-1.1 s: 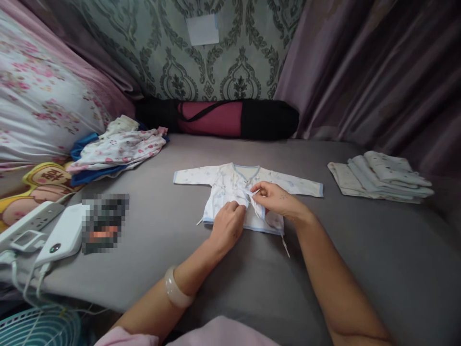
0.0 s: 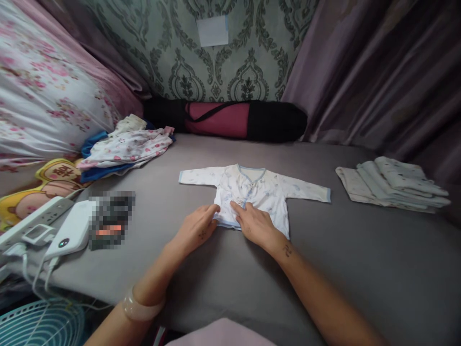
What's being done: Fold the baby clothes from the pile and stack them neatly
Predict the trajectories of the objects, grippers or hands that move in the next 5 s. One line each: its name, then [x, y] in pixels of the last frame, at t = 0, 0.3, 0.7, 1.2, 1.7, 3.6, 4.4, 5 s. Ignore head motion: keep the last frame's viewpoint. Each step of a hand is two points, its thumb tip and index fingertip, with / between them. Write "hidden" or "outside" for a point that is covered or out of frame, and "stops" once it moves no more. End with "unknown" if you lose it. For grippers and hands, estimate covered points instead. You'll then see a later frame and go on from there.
left hand: [215, 221]/[220, 215] [211, 225]/[215, 222] [214, 212]/[213, 213] [204, 223]/[202, 220] [202, 221]/[201, 222] [238, 192]/[239, 193] [244, 196]/[237, 186] [254, 198]/[247, 199]
right hand: [239, 217]/[233, 203] [239, 217]/[235, 202] [235, 205]/[230, 208] [228, 222]/[215, 209] [227, 235]/[214, 220] unknown

